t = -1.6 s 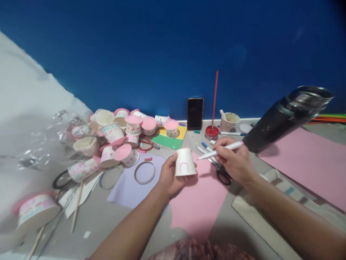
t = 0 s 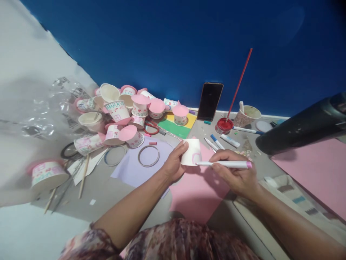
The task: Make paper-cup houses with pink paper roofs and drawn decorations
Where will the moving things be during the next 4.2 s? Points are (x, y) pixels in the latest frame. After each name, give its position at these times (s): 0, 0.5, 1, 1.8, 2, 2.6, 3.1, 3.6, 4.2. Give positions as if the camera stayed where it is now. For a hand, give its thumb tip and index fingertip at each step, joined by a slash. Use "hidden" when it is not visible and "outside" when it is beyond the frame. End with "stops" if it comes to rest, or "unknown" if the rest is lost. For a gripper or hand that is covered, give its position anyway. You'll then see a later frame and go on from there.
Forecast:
white marker with pink end: (225, 165) (227, 164) (229, 160) (229, 164) (228, 164) (231, 162) (230, 163) (239, 145) (230, 142)
right hand: (212, 164)/(210, 164) (213, 163)/(211, 166) (215, 159)/(213, 159) (216, 161)/(214, 163) (216, 161)/(213, 165) (217, 161)/(214, 163) (217, 162)/(215, 168) (231, 140)/(227, 148) (222, 139)/(219, 139)

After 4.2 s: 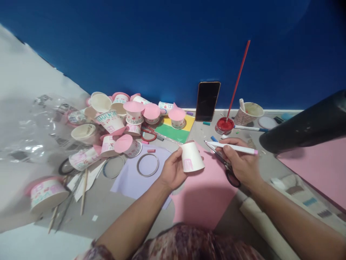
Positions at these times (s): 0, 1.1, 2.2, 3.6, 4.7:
white paper cup with pink door drawing: (192, 157) (196, 167) (197, 169) stops
white marker with pink end: (232, 147) (237, 166) (231, 170) stops
left hand: (183, 146)/(192, 142) (194, 155)/(201, 153) (196, 158)/(201, 155) stops
right hand: (223, 145)/(220, 143) (220, 164)/(219, 163) (217, 167)/(215, 167) (217, 169)/(215, 172) (219, 168)/(216, 171)

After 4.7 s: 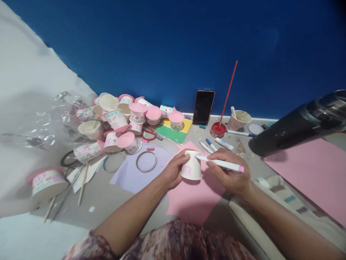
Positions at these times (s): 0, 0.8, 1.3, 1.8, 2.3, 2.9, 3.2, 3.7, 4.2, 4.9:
white marker with pink end: (220, 163) (221, 162) (222, 163) (221, 164) (220, 166) (219, 170) (216, 173) (220, 171) (225, 166) (223, 166)
right hand: (209, 160)/(206, 163) (209, 160)/(207, 162) (211, 159)/(209, 162) (209, 161)/(208, 165) (208, 163)/(207, 168) (207, 166)/(205, 169) (204, 169)/(202, 172) (206, 166)/(205, 171) (212, 161)/(210, 167) (211, 161)/(208, 166)

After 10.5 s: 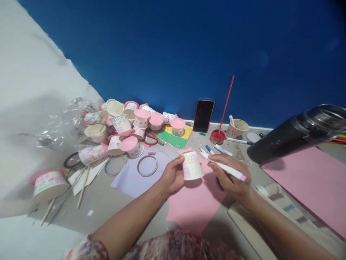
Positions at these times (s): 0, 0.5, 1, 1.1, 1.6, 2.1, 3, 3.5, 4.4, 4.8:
white paper cup with pink door drawing: (192, 165) (200, 161) (208, 174) (208, 179) (194, 157) (194, 158) (195, 160) stops
white marker with pink end: (224, 166) (224, 153) (220, 157) (220, 159) (229, 161) (223, 169) (222, 170) (222, 174) stops
left hand: (186, 156)/(192, 153) (191, 165)/(197, 153) (201, 195)/(205, 152) (198, 196)/(206, 155) (190, 171)/(192, 143) (191, 171)/(194, 145) (190, 173)/(193, 146) stops
right hand: (214, 164)/(209, 162) (214, 153)/(213, 152) (209, 162)/(209, 160) (207, 162)/(207, 161) (218, 159)/(217, 158) (212, 165)/(211, 169) (212, 167)/(209, 171) (211, 169)/(209, 175) stops

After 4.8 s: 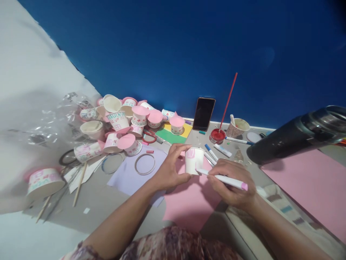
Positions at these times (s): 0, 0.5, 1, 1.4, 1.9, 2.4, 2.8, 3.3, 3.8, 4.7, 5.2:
white marker with pink end: (223, 178) (224, 175) (229, 175) (230, 175) (230, 177) (230, 181) (225, 184) (231, 184) (234, 180) (230, 180) (234, 180)
left hand: (190, 175)/(193, 147) (189, 177)/(195, 148) (189, 176)/(193, 148) (189, 176)/(192, 147) (191, 176)/(191, 146) (191, 175)/(190, 146) (192, 177)/(192, 147) (192, 177)/(192, 147) (193, 178)/(195, 149) stops
right hand: (211, 173)/(209, 179) (213, 170)/(210, 175) (217, 168)/(215, 177) (219, 168)/(216, 177) (218, 170)/(216, 179) (217, 174)/(215, 184) (211, 177)/(209, 187) (217, 176)/(216, 188) (218, 172)/(218, 185) (217, 173)/(214, 182) (219, 172)/(219, 185)

